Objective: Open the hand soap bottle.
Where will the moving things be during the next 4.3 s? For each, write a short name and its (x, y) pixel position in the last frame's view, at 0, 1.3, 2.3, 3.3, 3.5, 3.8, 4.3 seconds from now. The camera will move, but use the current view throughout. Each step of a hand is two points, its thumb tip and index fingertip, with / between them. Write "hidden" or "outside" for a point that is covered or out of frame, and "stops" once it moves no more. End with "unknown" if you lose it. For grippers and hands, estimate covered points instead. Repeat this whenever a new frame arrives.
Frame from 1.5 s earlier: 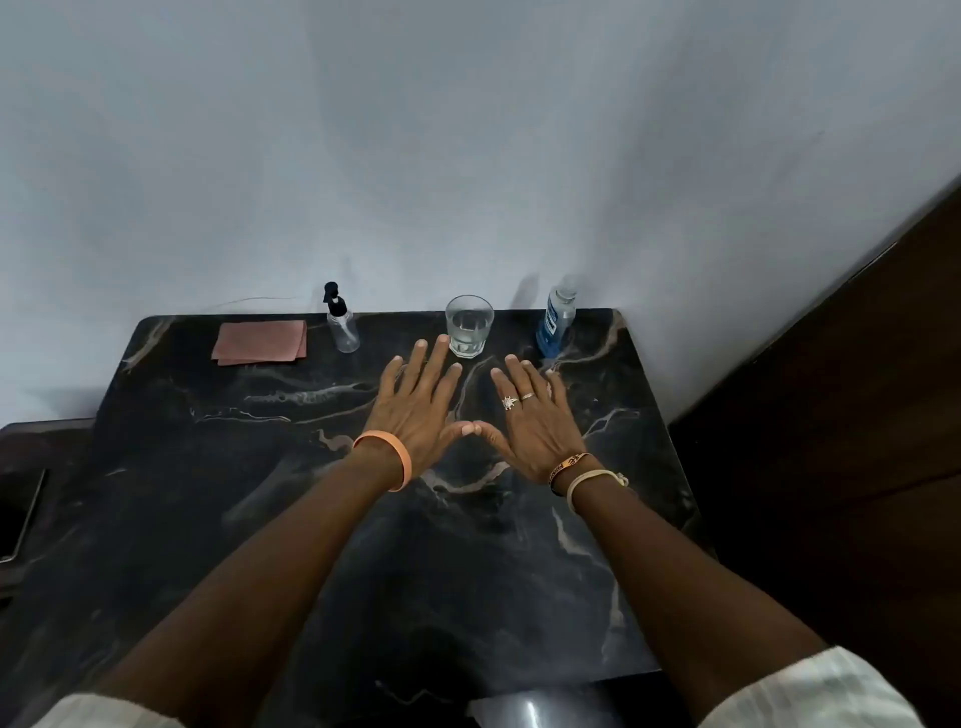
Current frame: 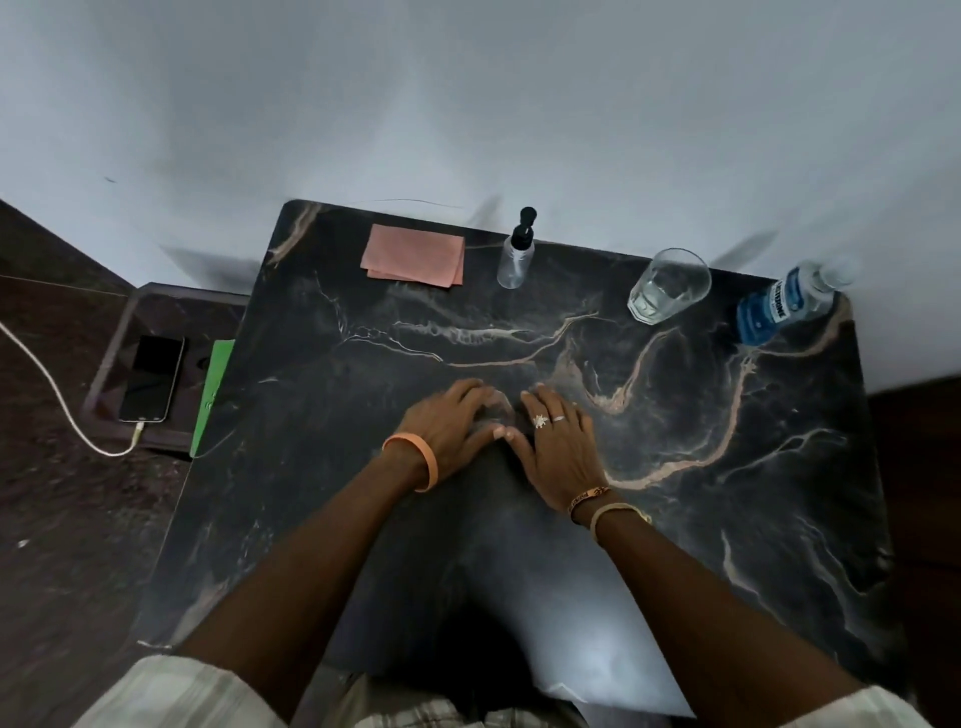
small clear soap bottle: (515, 264) (628, 433) (639, 464) hidden hidden hidden hidden
black soap pump with white tube: (524, 228) (650, 417) (679, 471) (663, 459) stops
left hand: (499, 423)/(489, 387) (596, 427)/(623, 419) (664, 485)/(679, 471) (657, 472)/(651, 447) (655, 477)/(653, 443) (651, 477)/(652, 443) (655, 480)/(661, 454)
right hand: (510, 427)/(527, 394) (616, 444)/(638, 412) (631, 462)/(637, 447) (633, 461)/(650, 485) (630, 463)/(648, 487) (632, 464)/(644, 479) (631, 466)/(640, 469)

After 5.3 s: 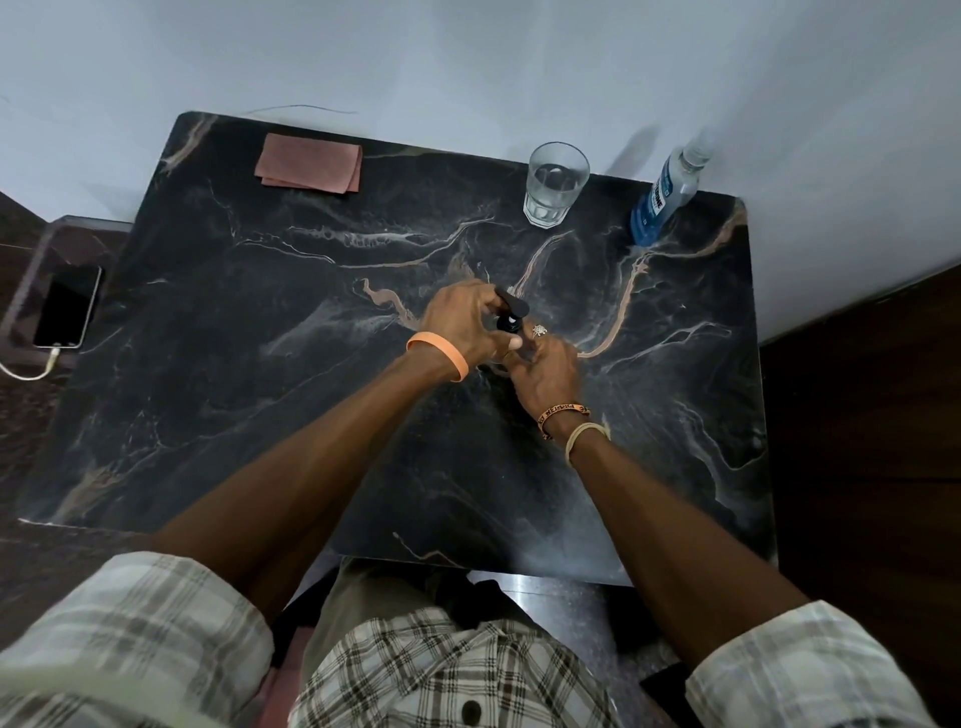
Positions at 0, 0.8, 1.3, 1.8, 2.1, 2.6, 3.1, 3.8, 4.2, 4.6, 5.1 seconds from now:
black soap pump with white tube: (510, 312) (509, 314) (512, 314) (510, 319) (512, 317) (512, 319) (511, 318) (513, 314) (502, 298) (414, 209) (312, 306)
left hand: (520, 344)/(514, 315) (518, 346)/(512, 310) (518, 344)/(511, 310) (513, 344)/(511, 319) (515, 342)/(513, 316) (510, 345)/(516, 312) (514, 346)/(511, 312) (525, 334)/(510, 301) (517, 320)/(500, 287) (435, 241)/(407, 205) (336, 315)/(314, 292)
right hand: (497, 345)/(514, 360) (499, 342)/(514, 354) (496, 343)/(507, 350) (493, 341)/(517, 369) (497, 347)/(514, 362) (498, 348)/(509, 353) (492, 346)/(513, 357) (486, 345)/(515, 317) (490, 329)/(527, 283) (431, 242)/(447, 202) (356, 323)/(331, 286)

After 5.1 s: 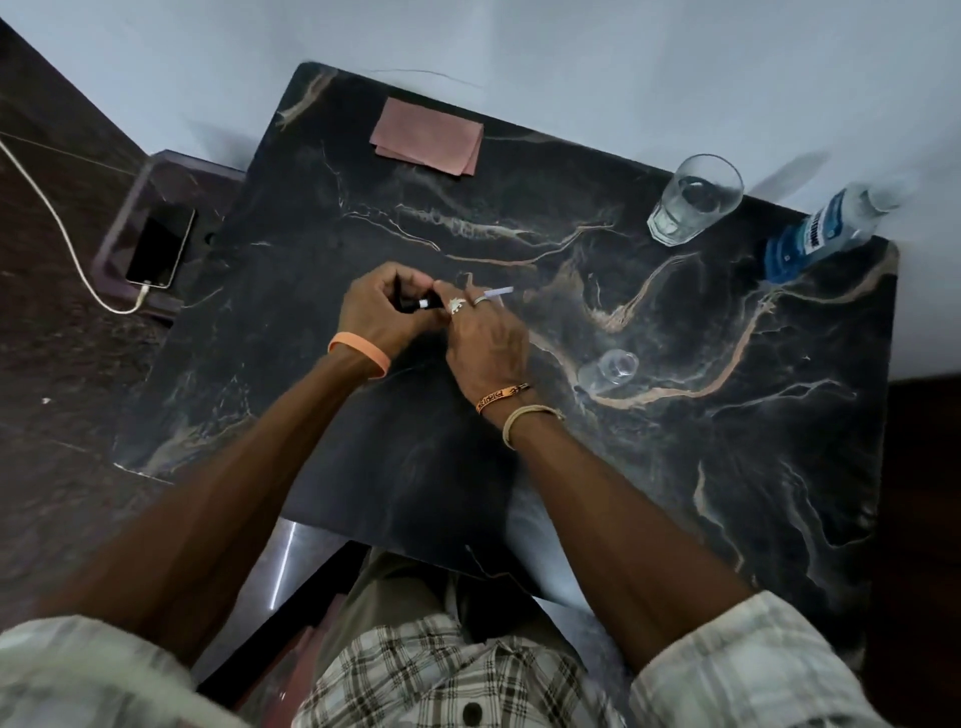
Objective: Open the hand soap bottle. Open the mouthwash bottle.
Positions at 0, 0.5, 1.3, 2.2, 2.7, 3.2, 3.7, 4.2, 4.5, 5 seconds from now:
black soap pump with white tube: (425, 303) (407, 328) (426, 349) stops
blue mouthwash bottle: (823, 234) (823, 234) (823, 234) (823, 234) (823, 234) (823, 234) (823, 234) (841, 252) (868, 319) (786, 424)
translucent white mouthwash cap: (889, 195) (889, 195) (889, 195) (889, 195) (889, 195) (889, 195) (889, 195) (914, 205) outside (847, 413)
left hand: (449, 318)/(430, 290) (416, 340)/(407, 308) (486, 282)/(482, 249) (581, 351)/(590, 319) (704, 323)/(719, 299) (785, 294)/(797, 246) (792, 244)/(811, 210) (807, 239)/(839, 220) (848, 290)/(876, 277) (760, 424)/(782, 388)
right hand: (465, 327)/(446, 285) (428, 353)/(417, 322) (500, 327)/(501, 292) (686, 359)/(693, 323) (774, 364)/(784, 339) (832, 308)/(898, 287) (817, 238)/(889, 224) (857, 239)/(878, 236) (886, 325)/(925, 313) (790, 436)/(835, 424)

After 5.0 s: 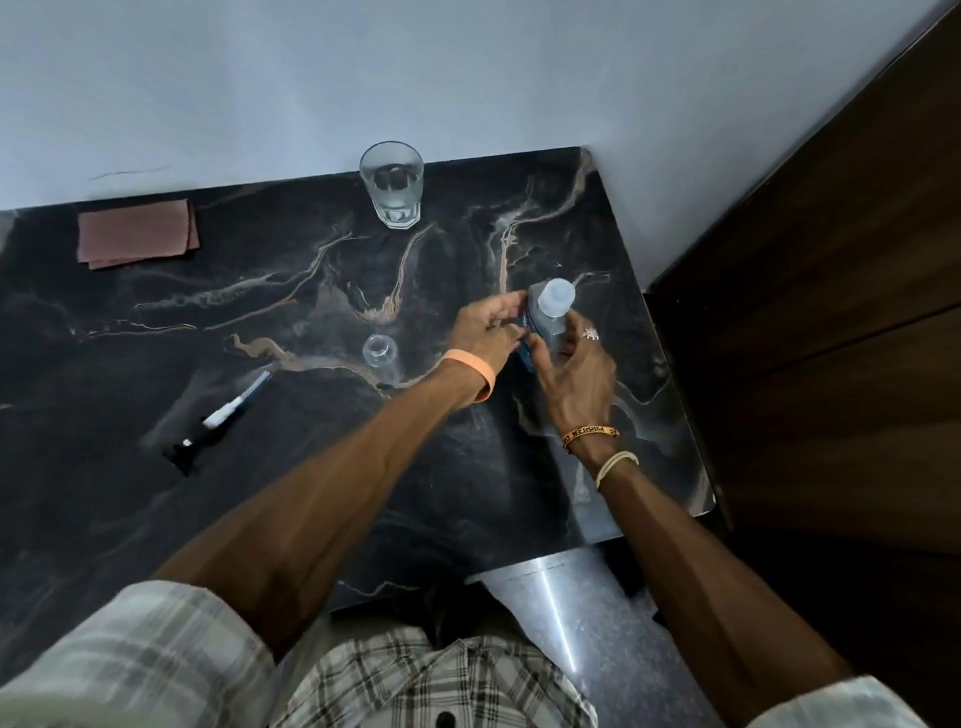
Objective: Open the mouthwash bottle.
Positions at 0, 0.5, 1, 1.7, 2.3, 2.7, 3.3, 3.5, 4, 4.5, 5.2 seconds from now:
left hand: (515, 338)/(520, 301) (514, 307)/(519, 266) (561, 307)/(562, 265) (558, 316)/(572, 279) (550, 316)/(570, 281) (547, 313)/(562, 280) (547, 326)/(562, 277) (541, 320)/(552, 288) (534, 319)/(561, 285) (542, 330)/(562, 272) (541, 314)/(561, 280)
right hand: (533, 336)/(563, 309) (520, 332)/(583, 290) (537, 311)/(544, 318) (537, 314)/(552, 315) (535, 314)/(550, 310) (532, 313)/(548, 313) (530, 321)/(544, 312) (527, 320)/(543, 314) (526, 316)/(546, 309) (526, 323)/(544, 311) (528, 315)/(547, 306)

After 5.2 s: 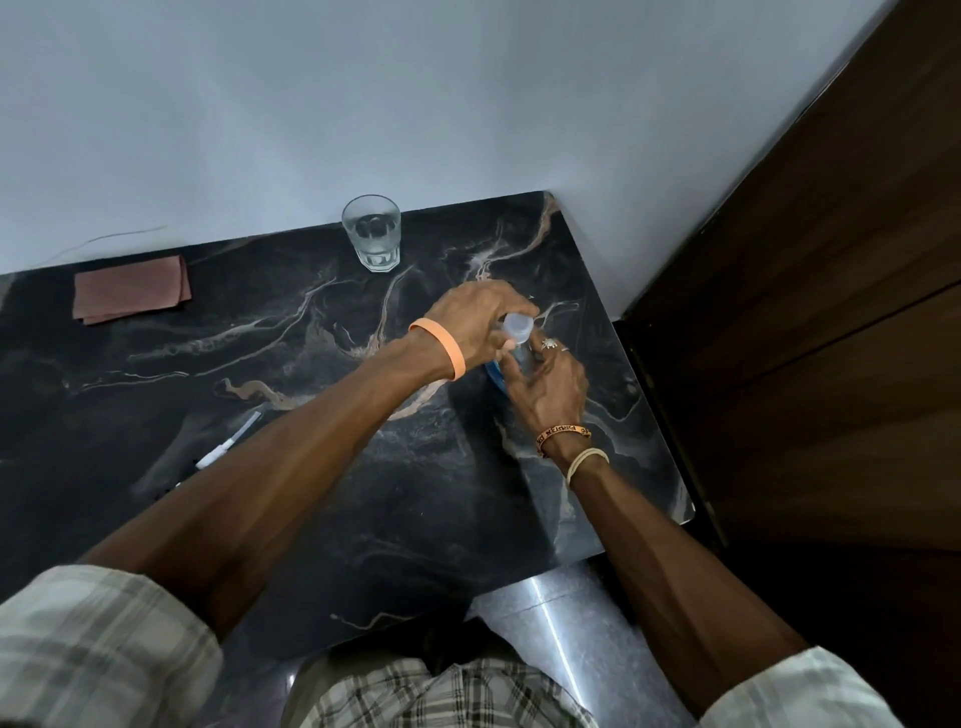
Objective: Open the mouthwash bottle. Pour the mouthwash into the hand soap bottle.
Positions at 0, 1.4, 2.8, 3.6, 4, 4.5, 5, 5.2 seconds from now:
small clear soap bottle: (367, 388) (367, 388) (367, 388) (367, 388) (367, 388) (367, 388) (370, 391) (362, 369)
translucent white mouthwash cap: (517, 326) (508, 331) (538, 287) (588, 468) (579, 483) (571, 488) (562, 494) (562, 494)
left hand: (513, 342)/(529, 310) (511, 350)/(530, 312) (546, 312)/(534, 271) (584, 477)/(587, 457) (573, 493)/(576, 467) (438, 435)/(422, 433) (366, 414)/(353, 375) (363, 385)/(354, 358)
right hand: (502, 343)/(519, 335) (496, 347)/(515, 338) (556, 316)/(559, 281) (590, 465)/(596, 453) (578, 479)/(580, 474) (494, 431)/(494, 406) (366, 406)/(370, 361) (356, 384)/(361, 339)

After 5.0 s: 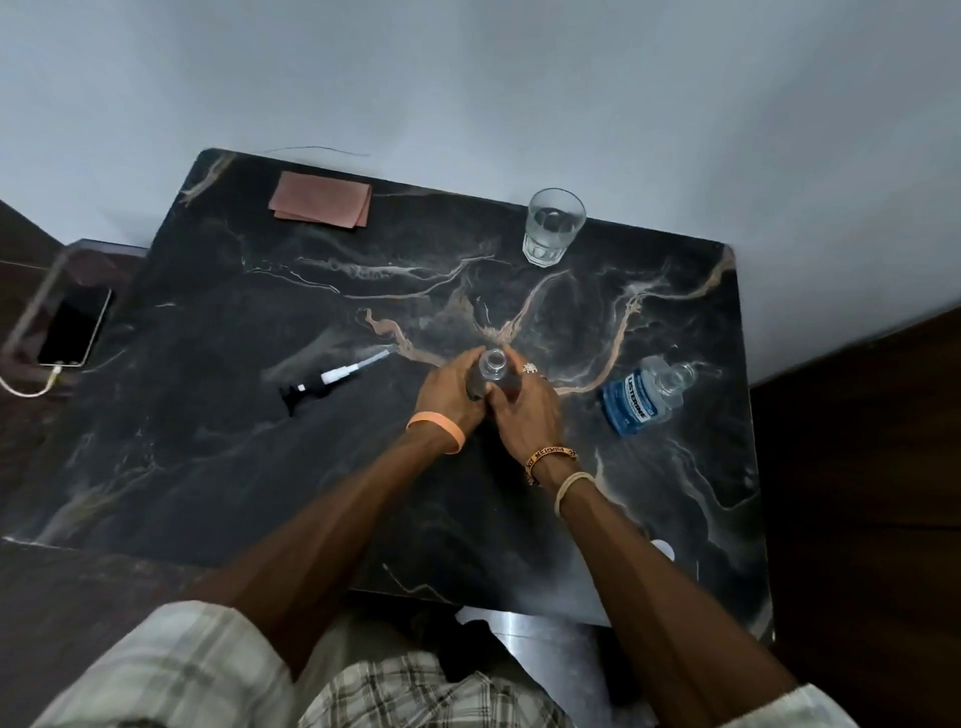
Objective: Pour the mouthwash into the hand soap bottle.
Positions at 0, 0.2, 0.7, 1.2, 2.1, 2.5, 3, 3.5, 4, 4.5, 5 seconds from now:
small clear soap bottle: (493, 374) (497, 351) (547, 224) (539, 208) (532, 225) stops
blue mouthwash bottle: (646, 396) (646, 396) (646, 396) (646, 396) (672, 247) (658, 178) stops
left hand: (483, 395)/(485, 354) (495, 367)/(497, 339) (558, 257)/(550, 200) (563, 256)/(529, 182) (555, 270)/(518, 209) (557, 269)/(521, 210) (561, 265)/(524, 205) (561, 268)/(523, 209) (558, 271)/(523, 207) stops
right hand: (489, 388)/(508, 347) (494, 364)/(513, 323) (538, 238)/(588, 182) (650, 398)/(757, 378) (650, 270)/(697, 229) (657, 194)/(686, 130) (667, 204)/(692, 135) (676, 203)/(699, 130) (683, 203)/(702, 130) (684, 203)/(705, 125) (694, 200)/(706, 121)

